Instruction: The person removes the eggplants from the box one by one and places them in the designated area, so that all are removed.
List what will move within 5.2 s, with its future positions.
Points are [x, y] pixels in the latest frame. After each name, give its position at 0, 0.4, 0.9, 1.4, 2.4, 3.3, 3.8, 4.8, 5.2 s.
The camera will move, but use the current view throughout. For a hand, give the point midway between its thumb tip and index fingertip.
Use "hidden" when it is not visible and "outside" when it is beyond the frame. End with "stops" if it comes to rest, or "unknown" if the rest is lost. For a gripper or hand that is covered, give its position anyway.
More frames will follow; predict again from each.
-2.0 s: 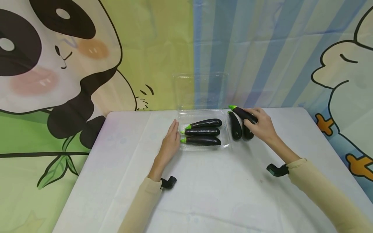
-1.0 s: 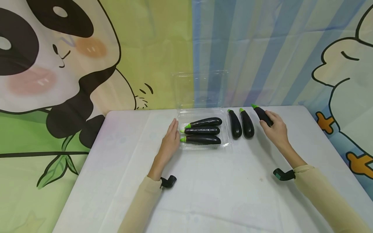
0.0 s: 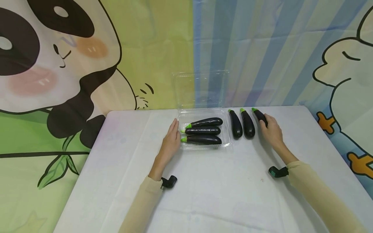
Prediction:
right hand: [263, 117] [263, 117] [261, 117] [260, 118] [259, 116] [210, 137] [198, 138] [194, 139] [194, 139]

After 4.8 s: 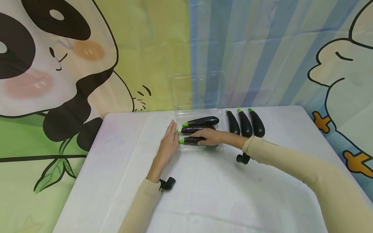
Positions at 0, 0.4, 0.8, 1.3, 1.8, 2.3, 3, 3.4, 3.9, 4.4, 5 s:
dark purple eggplant: [198, 140] [198, 141] [197, 140] [198, 135] [201, 132] [207, 130] [216, 132] [222, 134] [233, 135] [239, 138] [244, 144]
right hand: [192, 140] [192, 140] [192, 140] [193, 134] [196, 130] [203, 126] [214, 127] [219, 128] [231, 128] [238, 130] [244, 137]

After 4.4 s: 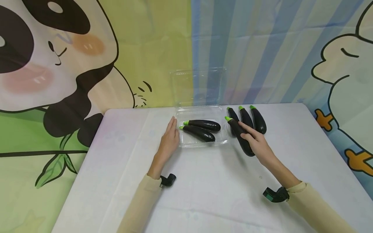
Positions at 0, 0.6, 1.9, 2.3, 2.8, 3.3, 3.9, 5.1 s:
dark purple eggplant: [241, 136] [245, 142] [243, 159] stops
right hand: [240, 127] [246, 135] [243, 151] stops

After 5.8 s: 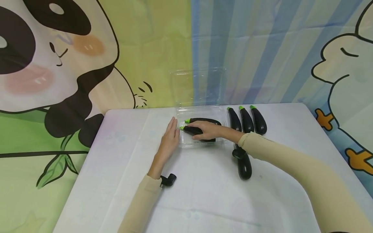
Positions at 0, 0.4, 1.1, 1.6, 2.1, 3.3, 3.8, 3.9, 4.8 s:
dark purple eggplant: [198, 133] [197, 132] [199, 128] [204, 126] [209, 127] [229, 130] [243, 134] [246, 137] [260, 151]
right hand: [189, 132] [189, 131] [192, 125] [196, 123] [205, 124] [230, 128] [246, 130] [249, 132] [260, 149]

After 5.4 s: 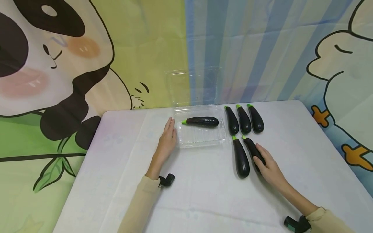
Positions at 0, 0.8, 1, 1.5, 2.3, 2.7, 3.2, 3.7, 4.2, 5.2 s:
right hand: [255, 150] [251, 150] [250, 151] [248, 151] [242, 136] [223, 134] [204, 128] [195, 123] [191, 122] [187, 125]

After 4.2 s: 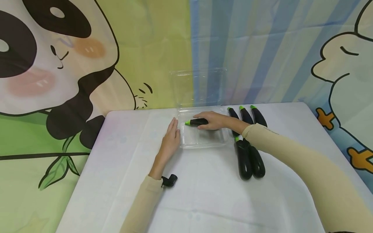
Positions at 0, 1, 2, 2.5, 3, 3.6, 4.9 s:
dark purple eggplant: [202, 122] [201, 127] [202, 125] [206, 124] [208, 124] [212, 123] [230, 130]
right hand: [194, 123] [190, 126] [192, 124] [198, 124] [201, 124] [209, 120] [231, 129]

